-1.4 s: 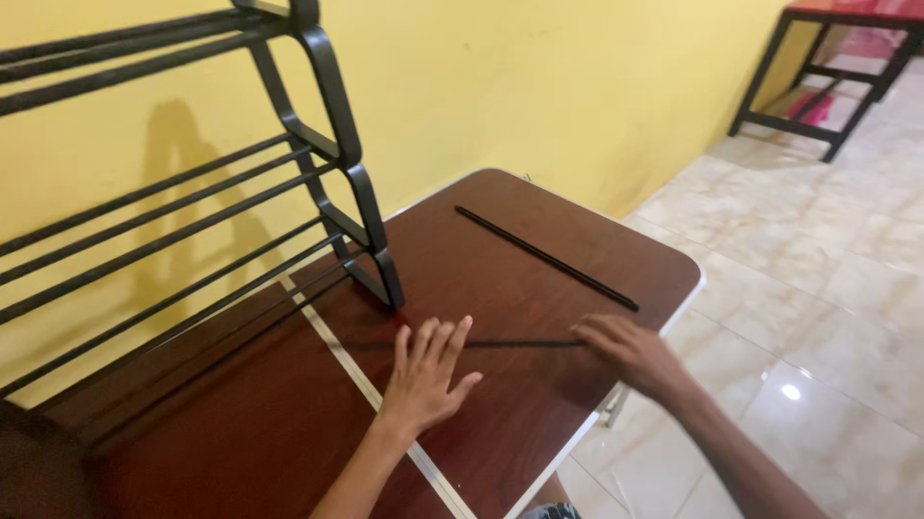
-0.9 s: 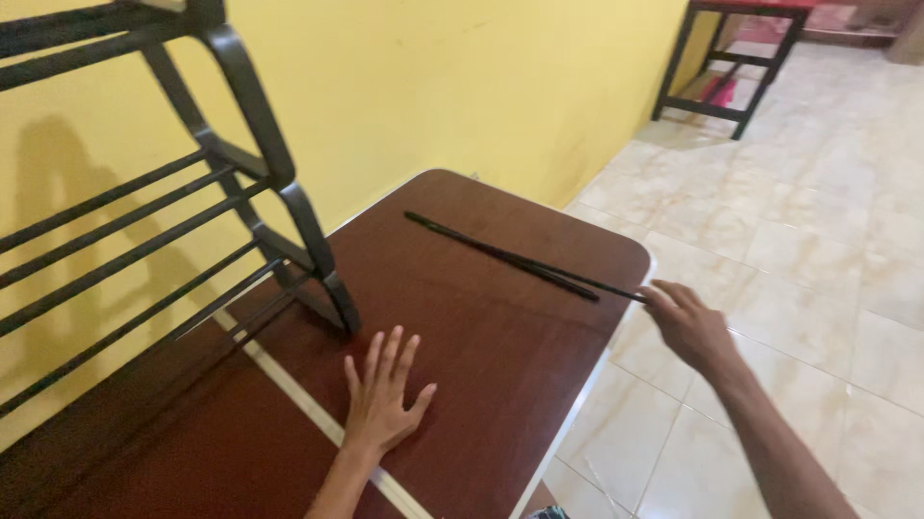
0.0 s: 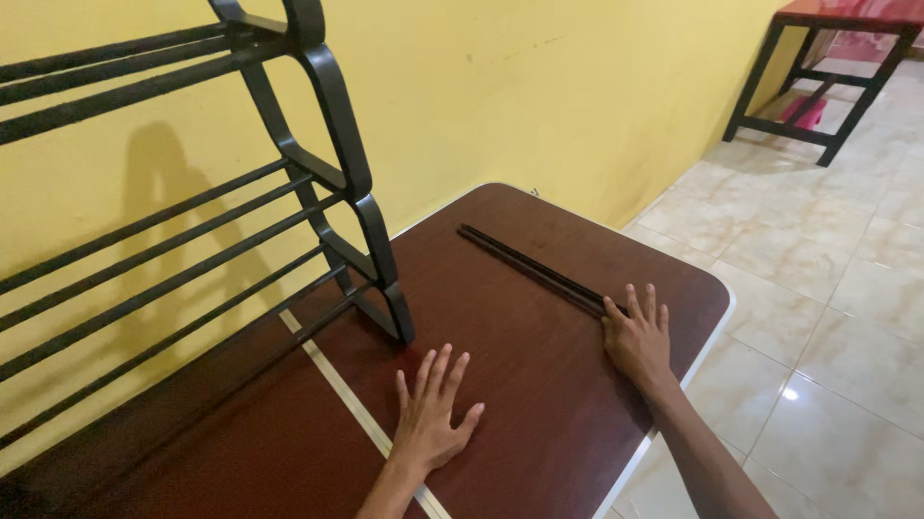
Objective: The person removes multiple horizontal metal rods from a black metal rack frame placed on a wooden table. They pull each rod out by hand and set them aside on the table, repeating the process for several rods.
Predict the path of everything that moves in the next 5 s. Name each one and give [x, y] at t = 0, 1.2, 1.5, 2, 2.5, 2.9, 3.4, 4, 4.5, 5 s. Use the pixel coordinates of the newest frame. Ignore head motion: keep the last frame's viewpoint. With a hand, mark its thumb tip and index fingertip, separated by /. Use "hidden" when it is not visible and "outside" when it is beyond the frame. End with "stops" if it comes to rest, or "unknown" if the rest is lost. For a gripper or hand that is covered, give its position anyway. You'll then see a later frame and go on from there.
black metal rod: [231, 396] [231, 396] [231, 396] [231, 396] [231, 396] [232, 376] [236, 375] [236, 379] [217, 388] [207, 400]
left hand: [480, 409]/[463, 355] [472, 398]/[451, 348] [446, 414]/[423, 362] [291, 490]/[249, 435] outside outside outside outside outside outside
right hand: [604, 320]/[605, 297] [608, 317]/[627, 291] [588, 334]/[603, 283] [411, 389]/[395, 337] [200, 496]/[182, 456] [114, 481]/[95, 447] [84, 484]/[83, 474] [69, 500]/[73, 475] [59, 518]/[32, 450] outside/[35, 470]

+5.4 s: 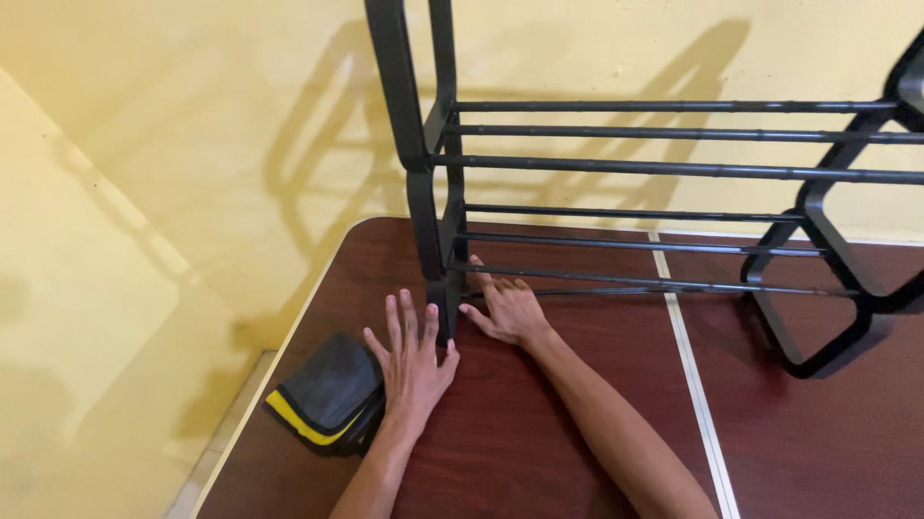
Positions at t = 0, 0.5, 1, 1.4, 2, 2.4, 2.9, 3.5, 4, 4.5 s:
black metal rod: [599, 291] [601, 295] [601, 285] [601, 285] [601, 285] [601, 285] [601, 285] [580, 295] [586, 289] [592, 288]
left hand: [451, 347]/[433, 298] [450, 344]/[432, 298] [455, 349]/[427, 300] [459, 351]/[434, 303] [483, 375]/[454, 317] [591, 402]/[595, 328] [741, 341]/[738, 279] [723, 298]/[712, 274] [722, 297]/[719, 265] [724, 308]/[711, 259]
right hand: [462, 306]/[480, 253] [462, 304]/[486, 262] [465, 302]/[480, 253] [471, 303]/[476, 255] [697, 367]/[711, 318] [817, 394]/outside [769, 369]/[871, 350] [789, 367]/[841, 341] stops

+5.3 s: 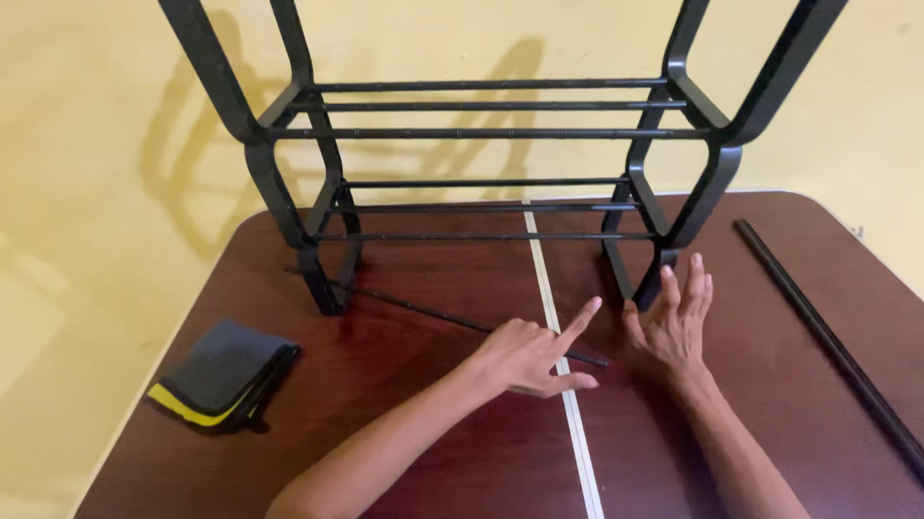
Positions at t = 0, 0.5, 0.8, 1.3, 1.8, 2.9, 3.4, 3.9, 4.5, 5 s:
black metal rod: [445, 316] [518, 353] [583, 355] [687, 398] [710, 407] [817, 327] [808, 325] [816, 327] [809, 327] hidden
left hand: [593, 387]/[588, 298] [692, 483]/[709, 367] outside/[808, 423] [693, 439]/[717, 345] [731, 458]/[753, 355] [681, 409]/[683, 340] [684, 412]/[687, 343] [685, 411]/[687, 345] [653, 377]/[647, 311] [326, 208]/[255, 145]
right hand: [629, 301]/[671, 265] [722, 453]/[724, 426] [783, 508]/[795, 495] outside outside [896, 431]/outside [865, 417]/[890, 431] [864, 421]/[906, 431] [865, 418]/outside unknown

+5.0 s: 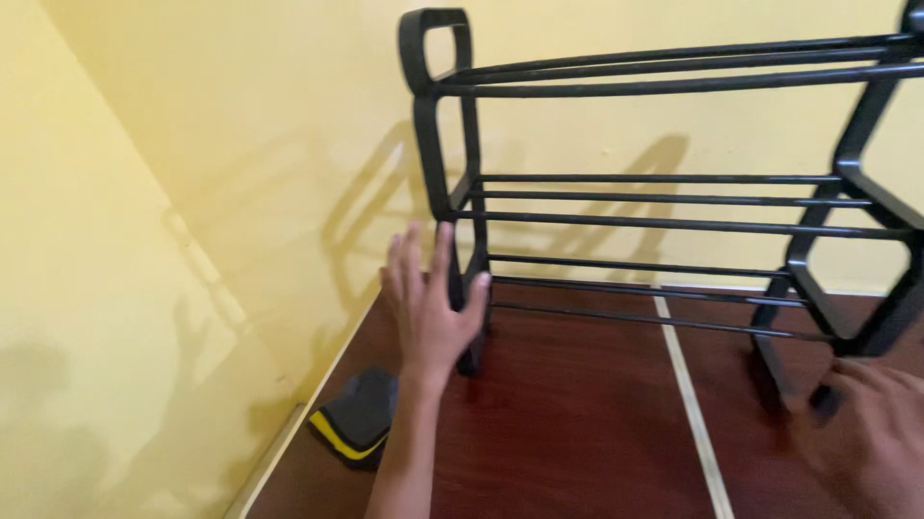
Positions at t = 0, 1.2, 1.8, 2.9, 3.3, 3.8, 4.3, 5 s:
black metal rod: [657, 321] [608, 314] [623, 322] [624, 330] [619, 326] [635, 335] [635, 335] [613, 344]
left hand: [491, 281]/[449, 227] [467, 278]/[436, 232] [466, 281]/[443, 235] [465, 279]/[440, 231] [470, 282]/[441, 232] [499, 290]/[458, 235] [594, 374]/[586, 315] [788, 360]/[783, 308]

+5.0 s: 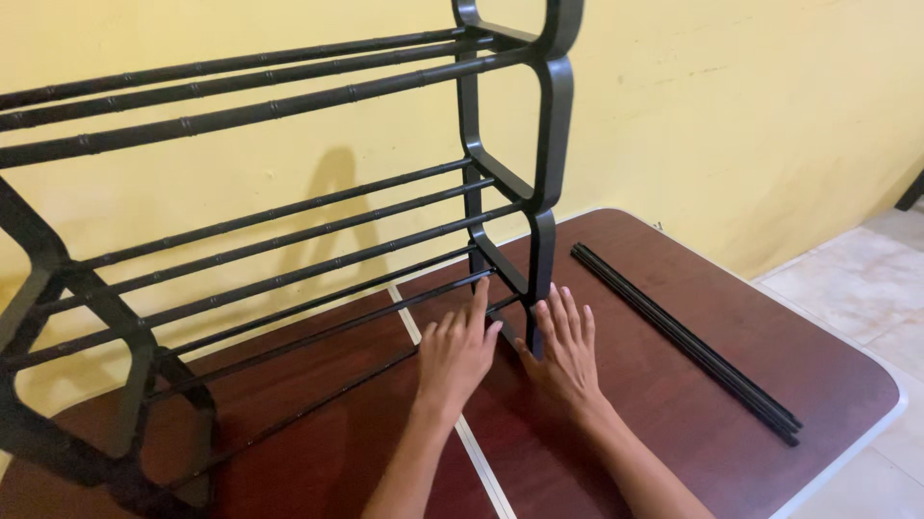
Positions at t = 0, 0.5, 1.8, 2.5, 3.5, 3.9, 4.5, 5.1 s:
black metal rod: [354, 383] [353, 394] [350, 399] [370, 408] [348, 419] [386, 427] [556, 381] [641, 409]
left hand: [499, 320]/[480, 276] [486, 311]/[471, 281] [483, 319]/[491, 282] [490, 323]/[466, 278] [513, 370]/[475, 295] [531, 390]/[501, 298] [554, 397]/[551, 338] [561, 395]/[548, 328]
right hand: [518, 341]/[541, 297] [527, 342]/[544, 302] [528, 345]/[545, 301] [527, 346]/[544, 303] [510, 353]/[529, 318] [564, 334]/[564, 330] [743, 369]/[759, 360] [846, 474]/[853, 461]

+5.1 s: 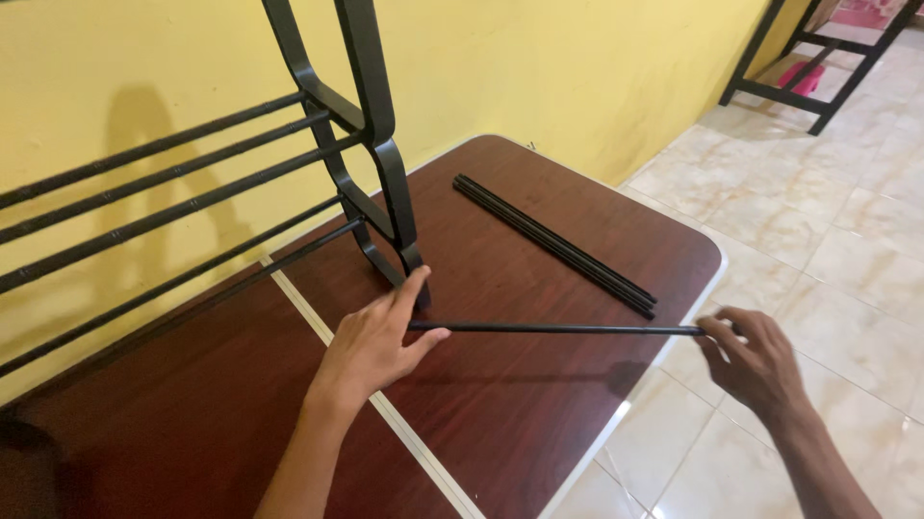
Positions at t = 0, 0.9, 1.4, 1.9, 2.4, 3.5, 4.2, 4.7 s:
black metal rod: [527, 329] [529, 229] [540, 235] [543, 242] [543, 242] hidden hidden hidden
left hand: [447, 335]/[425, 270] [471, 353]/[463, 309] [474, 355]/[464, 306] [473, 355]/[466, 307] [478, 352]/[468, 303] outside outside outside
right hand: [699, 338]/[702, 326] [607, 283]/[608, 275] [614, 289]/[610, 281] [586, 299]/[606, 258] [590, 301]/[618, 248] outside outside outside

